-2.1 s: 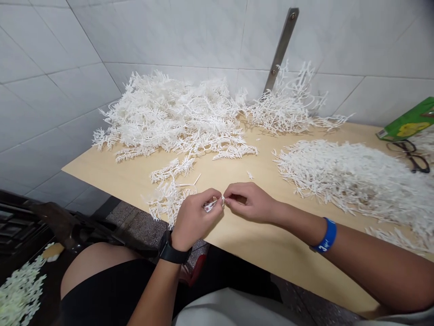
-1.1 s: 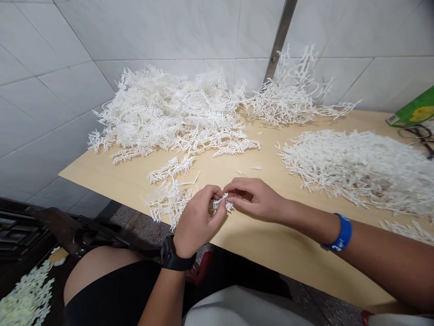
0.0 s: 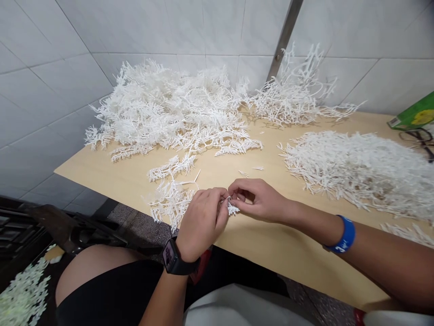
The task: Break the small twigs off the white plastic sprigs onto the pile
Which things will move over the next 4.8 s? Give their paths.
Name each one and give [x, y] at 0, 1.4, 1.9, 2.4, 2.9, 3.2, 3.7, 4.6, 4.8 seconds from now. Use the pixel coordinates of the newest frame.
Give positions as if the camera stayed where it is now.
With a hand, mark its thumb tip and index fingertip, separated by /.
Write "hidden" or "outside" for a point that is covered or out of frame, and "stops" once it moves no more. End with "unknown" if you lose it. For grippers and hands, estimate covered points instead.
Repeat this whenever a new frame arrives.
left hand: [226, 202]/[229, 200] [227, 207]/[228, 201] [224, 205]/[227, 202] [225, 204]/[226, 202] [225, 203]/[228, 202] [226, 201]/[228, 199] [230, 203]/[229, 186] [224, 198]/[223, 197] [224, 199]/[224, 198]
right hand: [232, 202]/[230, 201] [235, 203]/[230, 203] [232, 205]/[230, 203] [233, 202]/[232, 204] [234, 201]/[233, 202] [235, 201]/[234, 201] [233, 190]/[236, 190] [234, 197]/[234, 198] [233, 196]/[235, 197]

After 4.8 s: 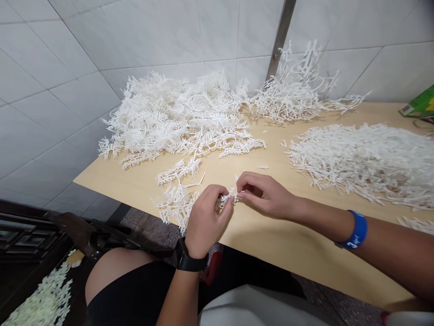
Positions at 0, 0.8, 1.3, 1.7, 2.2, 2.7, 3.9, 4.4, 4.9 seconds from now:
white plastic branching sprig: [185, 201] [184, 212] [195, 209] [186, 191] [190, 201] stops
left hand: [230, 199]/[230, 198] [229, 205]/[235, 200] [250, 230]/[255, 211] [219, 203]/[219, 190] [232, 205]/[236, 188] [233, 209]/[238, 201] [231, 207]/[239, 205] [237, 204]/[235, 193] [237, 204]/[231, 190]
right hand: [238, 195]/[241, 196] [238, 198]/[238, 197] [239, 189]/[242, 190] [238, 192]/[240, 195] [238, 196]/[239, 201] [245, 201]/[247, 206] [244, 201]/[245, 207] [242, 196]/[240, 198] [238, 201]/[233, 204]

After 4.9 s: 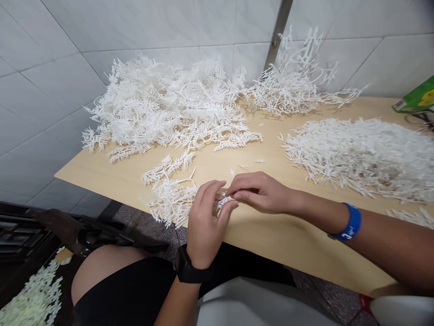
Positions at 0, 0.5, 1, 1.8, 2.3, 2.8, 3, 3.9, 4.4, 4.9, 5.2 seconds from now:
left hand: [232, 200]/[226, 186] [231, 201]/[230, 193] [231, 201]/[230, 192] [228, 198]/[223, 179] [222, 196]/[217, 182] [230, 200]/[232, 194] [232, 201]/[234, 197] [231, 200]/[234, 197] [231, 201]/[234, 200] stops
right hand: [234, 196]/[228, 199] [237, 178]/[240, 186] [239, 175]/[230, 181] [253, 149]/[219, 170] [254, 147]/[220, 168] [242, 187]/[223, 174] [242, 189]/[224, 177] [242, 189]/[227, 182] [241, 185]/[229, 182] [240, 178]/[236, 182] [239, 177]/[238, 184]

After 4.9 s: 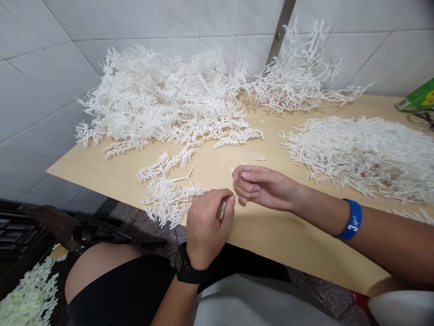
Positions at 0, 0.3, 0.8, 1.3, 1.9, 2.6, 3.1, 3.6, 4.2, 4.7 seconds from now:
left hand: [231, 200]/[233, 199] [231, 200]/[233, 199] [220, 198]/[223, 186] [226, 197]/[229, 194] [225, 199]/[232, 196] stops
right hand: [241, 176]/[237, 180] [241, 175]/[239, 182] [228, 192]/[225, 189] [230, 197]/[230, 196] [231, 199]/[229, 198] stops

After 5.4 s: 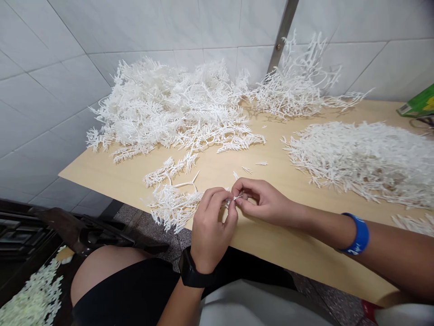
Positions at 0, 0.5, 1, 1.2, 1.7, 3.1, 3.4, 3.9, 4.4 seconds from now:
left hand: [230, 203]/[235, 200] [230, 203]/[234, 202] [231, 203]/[238, 203] [230, 203]/[237, 203] [226, 202]/[228, 186] [231, 204]/[241, 196] [230, 205]/[241, 193] [224, 203]/[226, 183] [227, 205]/[234, 188]
right hand: [235, 203]/[235, 201] [234, 198]/[236, 200] [235, 198]/[238, 201] [237, 195]/[240, 199] [250, 177]/[240, 176] [241, 193]/[242, 199] [243, 192]/[243, 199] [251, 180]/[244, 184] [235, 196]/[231, 197]

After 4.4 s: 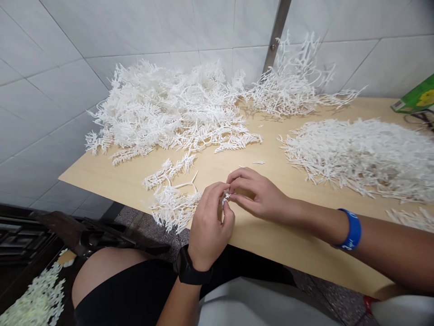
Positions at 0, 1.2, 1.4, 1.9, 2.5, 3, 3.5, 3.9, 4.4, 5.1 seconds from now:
left hand: [225, 204]/[231, 187] [231, 200]/[229, 183] [226, 200]/[223, 178] [222, 201]/[226, 183] [227, 202]/[231, 192] [227, 203]/[233, 199] [225, 198]/[224, 188] [233, 203]/[229, 186] [224, 201]/[227, 199] [218, 197]/[218, 184]
right hand: [232, 195]/[228, 196] [243, 180]/[238, 184] [251, 176]/[240, 174] [230, 196]/[225, 193] [236, 194]/[236, 198] [236, 192]/[236, 198] [248, 178]/[238, 180] [234, 195]/[227, 199] [239, 189]/[234, 194] [246, 179]/[232, 180]

